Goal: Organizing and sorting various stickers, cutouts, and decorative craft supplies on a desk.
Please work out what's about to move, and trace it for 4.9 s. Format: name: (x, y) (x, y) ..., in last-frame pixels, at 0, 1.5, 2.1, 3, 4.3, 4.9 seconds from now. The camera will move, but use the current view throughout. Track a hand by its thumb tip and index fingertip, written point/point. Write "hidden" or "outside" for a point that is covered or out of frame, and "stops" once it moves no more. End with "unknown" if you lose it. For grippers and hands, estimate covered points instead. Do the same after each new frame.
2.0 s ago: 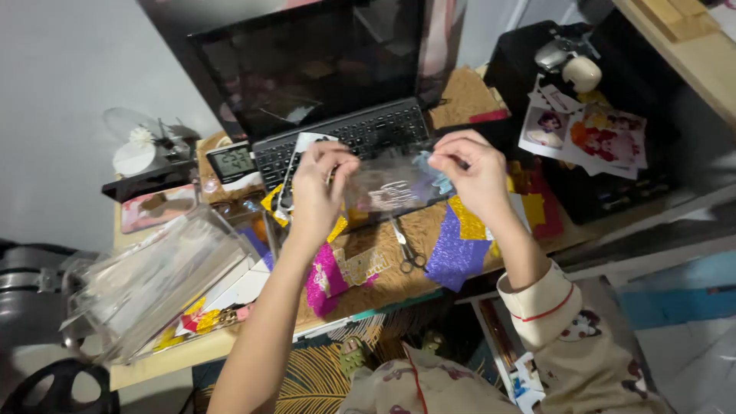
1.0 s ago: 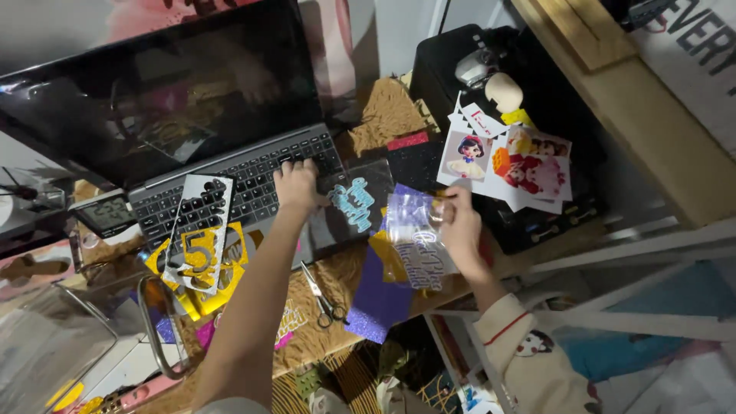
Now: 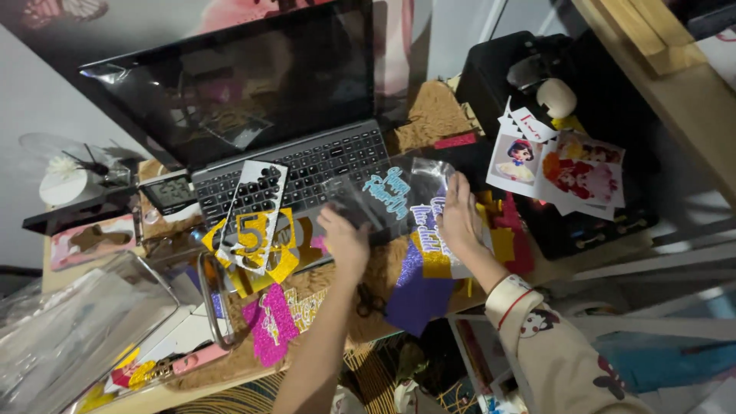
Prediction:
clear bag with blue lettering topper: (385, 193) (437, 217) (345, 258) (295, 309) (424, 230) (431, 223)
clear bag with purple and white lettering topper: (430, 219) (430, 243) stops
left hand: (368, 224)/(333, 208) (423, 175)/(415, 174) (283, 263)/(272, 252) (222, 306)/(227, 303) (394, 230)/(400, 222) (400, 228)/(391, 210)
right hand: (439, 218)/(455, 175) (457, 237)/(459, 228) (385, 251)/(381, 239) (349, 290)/(347, 284) (432, 258)/(425, 249) (438, 258)/(445, 247)

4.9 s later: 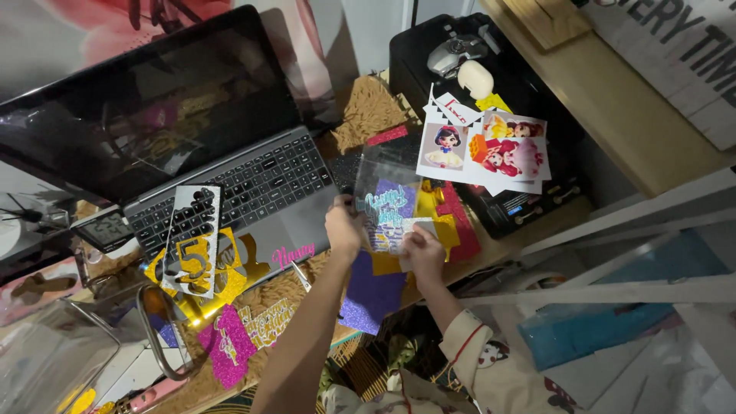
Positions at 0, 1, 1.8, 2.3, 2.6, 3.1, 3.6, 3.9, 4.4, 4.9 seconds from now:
clear bag with blue lettering topper: (388, 205) (306, 287) (374, 218) (401, 131) (463, 137) (429, 163) stops
clear bag with purple and white lettering topper: (389, 230) (389, 230) (382, 208) (405, 132) (464, 139) (432, 151) hidden hidden hidden hidden
stack of clear plastic bags: (52, 356) (52, 356) (52, 356) (52, 356) (52, 356) (52, 356) (20, 386) (39, 372) (36, 369) outside
left hand: (360, 214)/(348, 198) (291, 245)/(282, 222) (365, 167)/(358, 158) (359, 91)/(363, 91) (404, 145)/(407, 144) (276, 256)/(268, 246) outside outside outside outside
right hand: (405, 238)/(411, 226) (350, 246)/(354, 215) (408, 197)/(416, 194) (420, 202)/(415, 187) (517, 179)/(534, 170) (333, 237)/(329, 227) (108, 355)/(82, 344) (104, 328)/(101, 321) (101, 329)/(99, 324) (70, 355)/(37, 340)

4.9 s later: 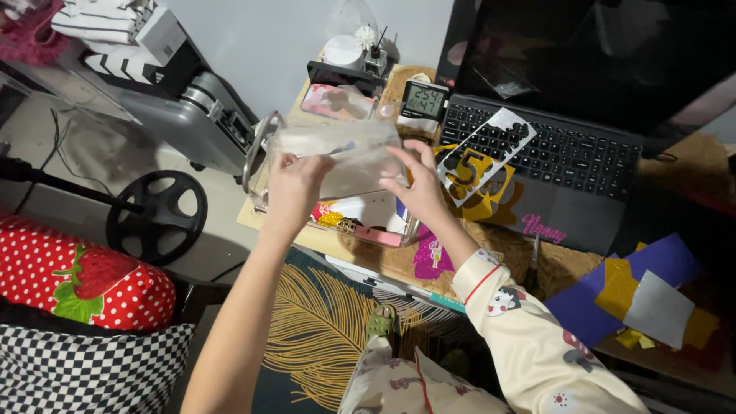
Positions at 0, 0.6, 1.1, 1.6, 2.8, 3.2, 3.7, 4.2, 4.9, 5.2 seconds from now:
empty clear plastic bag: (339, 167) (517, 229) (536, 282) (548, 280) (529, 265) (552, 270) (545, 276) (556, 282) (546, 277) (563, 276)
gold Happy Anniversary Mom & Dad topper: (486, 270) (486, 270) (480, 269) (492, 257) (464, 224) (496, 204) (550, 278) (551, 281) (539, 284) (541, 283)
stack of clear plastic bags: (333, 149) (321, 166) stops
left hand: (323, 170)/(328, 165) (428, 198)/(428, 188) (460, 272)/(473, 246) (481, 236)/(487, 233) (439, 215)/(441, 212) (463, 182)/(460, 183) (525, 245)/(524, 235) (520, 253)/(518, 243) (497, 266)/(497, 265) (504, 267)/(500, 265)
right hand: (388, 177)/(389, 151) (551, 265)/(539, 255) (577, 331)/(570, 318) (590, 327)/(582, 313) (553, 314)/(547, 301) (577, 325)/(572, 311) (569, 321)/(560, 307) (573, 325)/(569, 308) (572, 314)/(566, 303) (580, 311)/(575, 300)

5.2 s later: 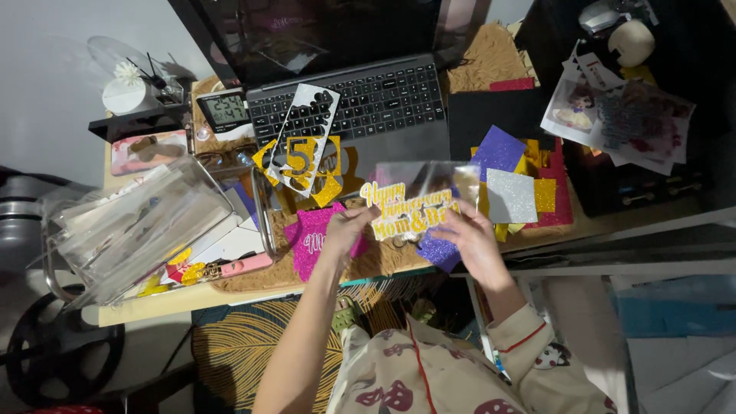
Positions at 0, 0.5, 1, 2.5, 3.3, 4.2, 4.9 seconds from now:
empty clear plastic bag: (425, 193) (423, 196) (419, 196) (512, 192) (466, 207) (407, 280) (402, 281)
gold Happy Anniversary Mom & Dad topper: (408, 210) (422, 199) (417, 200) (405, 195) stops
left hand: (377, 213)/(376, 212) (385, 210)/(387, 211) (382, 211)/(396, 205) (395, 202)/(359, 187) (425, 246)/(432, 232) (394, 247)/(395, 238) (361, 208)/(388, 218)
right hand: (449, 216)/(443, 209) (434, 213)/(430, 209) (429, 213)/(425, 209) (514, 201)/(511, 193) (428, 233)/(440, 207) (402, 244)/(403, 236) (385, 214)/(390, 210)

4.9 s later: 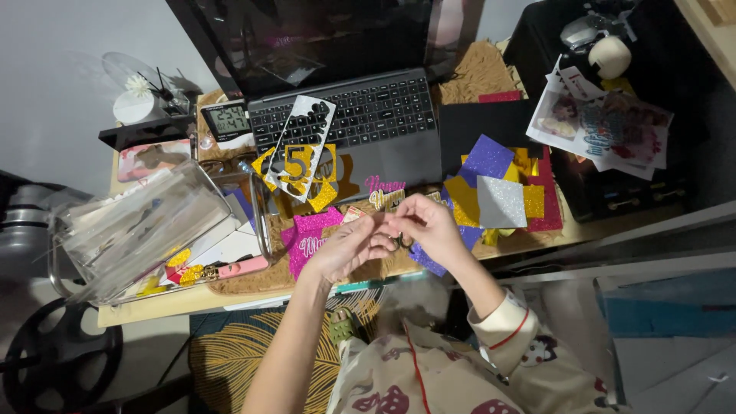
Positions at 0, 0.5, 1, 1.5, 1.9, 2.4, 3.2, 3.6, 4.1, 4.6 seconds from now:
empty clear plastic bag: (408, 287) hidden hidden hidden hidden hidden (457, 236) (474, 280) (471, 363) (448, 364)
left hand: (368, 215)/(395, 226) (377, 248)/(385, 240) (382, 323)/(389, 317) (378, 387)/(384, 380) (378, 370)/(383, 363) (422, 307)/(425, 300) (436, 246)/(435, 247) (458, 275)/(456, 272) (465, 370)/(452, 333) (450, 347)/(450, 330)
right hand: (391, 221)/(396, 218) (446, 259)/(445, 253) (466, 410)/(466, 407) outside (446, 413)/(444, 410) (464, 329)/(463, 324) (468, 267)/(470, 252) (484, 276)/(486, 270) (477, 345)/(476, 339) (458, 326)/(447, 321)

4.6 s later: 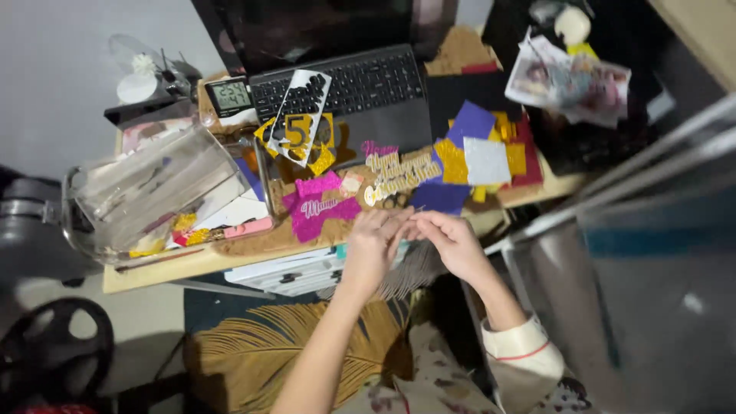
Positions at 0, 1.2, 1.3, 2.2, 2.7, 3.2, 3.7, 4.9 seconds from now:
empty clear plastic bag: (408, 255) (399, 189) (403, 186) (394, 182) (392, 169) (397, 180) (379, 174) (389, 158)
left hand: (407, 226)/(406, 208) (387, 151)/(391, 149) (384, 155)/(387, 143) (375, 151)/(376, 137) (374, 160)/(370, 158) (379, 158)/(383, 142) (381, 150)/(383, 146) (358, 130)/(361, 139)
right hand: (419, 224)/(409, 223) (399, 150)/(400, 148) (394, 145)/(394, 143) (393, 146)/(391, 146) (395, 138)/(396, 134) (386, 147)/(387, 138) (387, 141)/(387, 131) (395, 141)/(392, 134)

